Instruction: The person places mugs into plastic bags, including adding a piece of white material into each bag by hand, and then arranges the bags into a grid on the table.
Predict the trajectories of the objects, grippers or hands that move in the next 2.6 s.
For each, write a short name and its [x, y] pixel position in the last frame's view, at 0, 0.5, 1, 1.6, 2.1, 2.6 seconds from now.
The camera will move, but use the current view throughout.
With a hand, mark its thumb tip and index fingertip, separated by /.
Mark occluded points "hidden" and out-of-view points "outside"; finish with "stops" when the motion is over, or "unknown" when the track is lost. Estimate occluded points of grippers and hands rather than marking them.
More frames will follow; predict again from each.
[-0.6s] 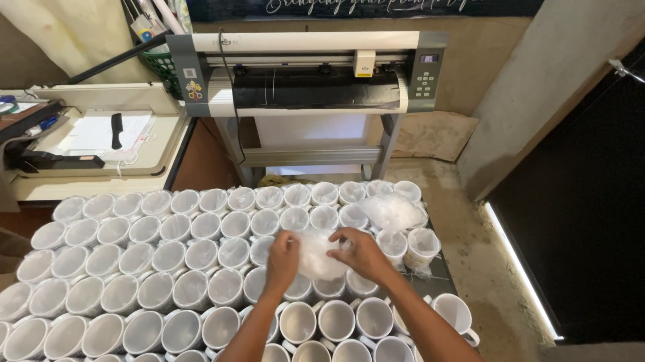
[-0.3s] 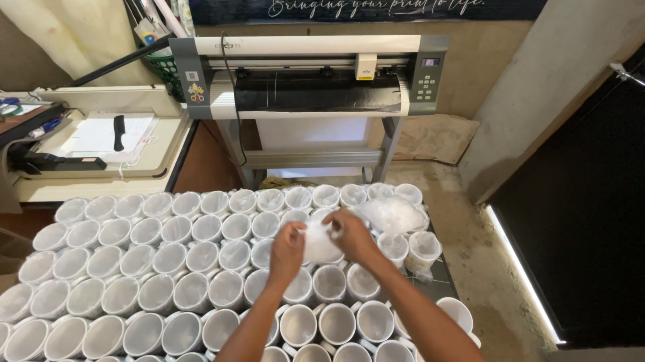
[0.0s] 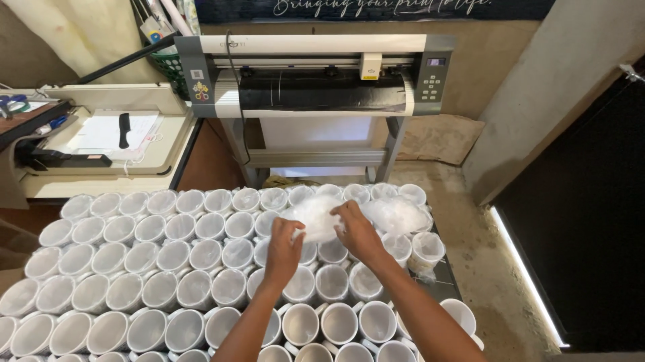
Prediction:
translucent white plastic bag: [316, 218] [324, 230] stops
left hand: [305, 236]/[301, 227] [303, 240]/[302, 234] [306, 227]/[302, 233] [318, 238]/[311, 235] [299, 221]/[298, 228] [327, 242]/[314, 223]
right hand: [335, 228]/[332, 214] [347, 233]/[342, 221] [327, 246]/[326, 234] [328, 244]/[326, 240] [339, 260]/[332, 252] [329, 238]/[328, 233]

